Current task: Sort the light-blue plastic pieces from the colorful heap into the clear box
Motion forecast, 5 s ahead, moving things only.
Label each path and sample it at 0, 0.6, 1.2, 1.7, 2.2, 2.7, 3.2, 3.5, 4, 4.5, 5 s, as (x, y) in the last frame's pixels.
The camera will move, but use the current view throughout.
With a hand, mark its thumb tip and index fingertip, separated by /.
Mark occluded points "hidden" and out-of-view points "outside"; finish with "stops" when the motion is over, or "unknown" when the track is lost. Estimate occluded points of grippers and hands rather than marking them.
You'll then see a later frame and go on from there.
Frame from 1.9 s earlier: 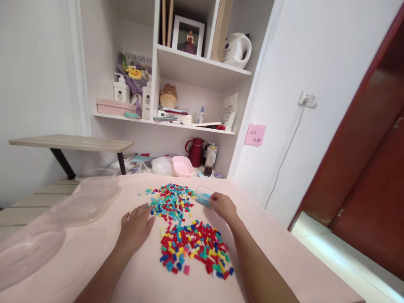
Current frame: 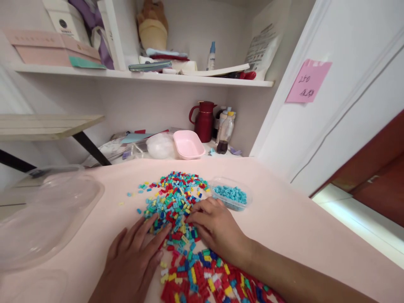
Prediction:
light-blue plastic piece: hidden hidden hidden hidden hidden hidden hidden hidden hidden (191, 236) (195, 226)
left hand: (155, 250)/(169, 227) (156, 250)/(165, 224) (150, 243)/(157, 219) (139, 260)/(153, 226) (129, 270)/(147, 255) (128, 279)/(154, 254) (130, 280)/(154, 254) (129, 282)/(153, 256) (130, 283)/(154, 257) (131, 280)/(153, 256) (132, 277)/(154, 254)
right hand: (195, 224)/(186, 223) (197, 227)/(184, 227) (203, 226)/(186, 220) (225, 234)/(211, 226) (205, 232)/(201, 233) (192, 234)/(192, 235) (198, 237)/(191, 230) (205, 234)/(193, 230) (198, 235)/(194, 233) (193, 236)/(193, 240) (197, 228)/(195, 230)

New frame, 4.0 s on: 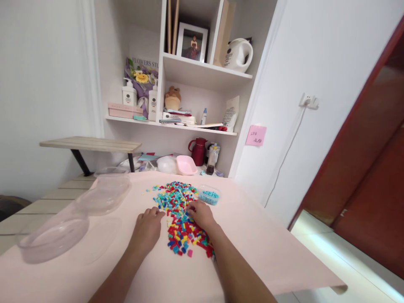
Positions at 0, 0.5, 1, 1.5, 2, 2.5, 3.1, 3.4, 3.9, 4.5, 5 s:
light-blue plastic piece: hidden (186, 210) (189, 204) (202, 186) hidden hidden hidden hidden hidden hidden hidden
light-blue plastic piece: hidden hidden hidden hidden hidden hidden hidden (187, 213) (201, 191) hidden hidden
right hand: (190, 211)/(188, 212) (187, 210)/(187, 214) (190, 204)/(188, 207) (202, 186)/(201, 187) (207, 190)/(202, 189) (190, 215)/(183, 215) (188, 217)/(185, 212) (188, 218)/(187, 215) (202, 192)/(202, 192) (213, 210)/(207, 204) (205, 252)/(196, 226)

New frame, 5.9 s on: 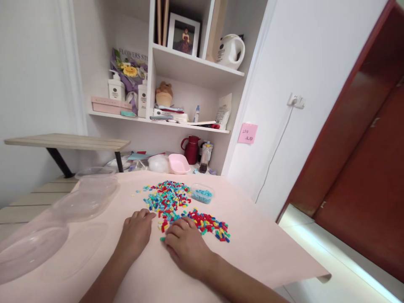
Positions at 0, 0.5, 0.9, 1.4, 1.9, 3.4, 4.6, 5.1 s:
bunch of multicolored plastic bricks: (199, 224) (207, 215) (215, 221) (226, 221) stops
right hand: (168, 247)/(166, 245) (199, 226)/(198, 228) (177, 223)/(176, 214) (200, 214)/(198, 213) (194, 212)/(193, 213) (186, 199)/(180, 200) (184, 212)/(176, 212) (182, 214)/(174, 213)

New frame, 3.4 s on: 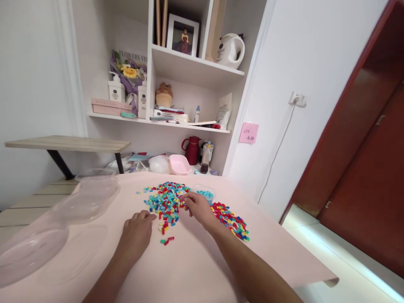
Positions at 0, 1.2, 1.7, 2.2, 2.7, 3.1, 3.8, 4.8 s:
right hand: (187, 200)/(180, 201) (185, 214)/(176, 214) (182, 215)/(175, 214) (184, 214)/(180, 213) (211, 191)/(209, 184) (183, 214)/(177, 215) (187, 208)/(183, 207) (178, 221)/(173, 220)

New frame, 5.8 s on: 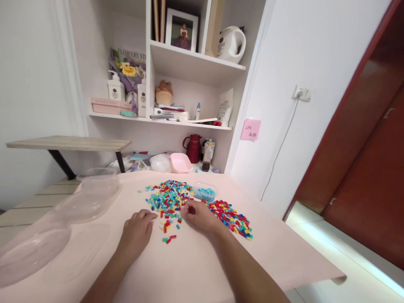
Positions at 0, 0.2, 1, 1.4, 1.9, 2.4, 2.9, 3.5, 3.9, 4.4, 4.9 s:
light-blue plastic piece: hidden hidden hidden hidden hidden hidden (170, 220) (203, 182) hidden hidden hidden
right hand: (189, 217)/(186, 218) (188, 213)/(184, 212) (185, 207)/(183, 209) (208, 186)/(207, 182) (181, 213)/(174, 215) (173, 221)/(167, 220) (176, 222)/(173, 222) (205, 184)/(204, 184) (196, 201)/(191, 202) (159, 239)/(159, 234) (198, 214)/(198, 217)

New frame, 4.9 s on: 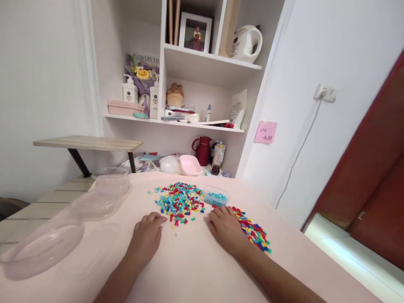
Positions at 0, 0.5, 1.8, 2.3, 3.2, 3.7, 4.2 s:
bunch of multicolored plastic bricks: (247, 228) (247, 228) (238, 216) (248, 222) stops
right hand: (210, 220)/(210, 223) (202, 213)/(200, 211) (235, 225)/(233, 206) (213, 195)/(207, 192) (194, 215)/(190, 216) (193, 223)/(190, 220) (191, 218)/(189, 222)

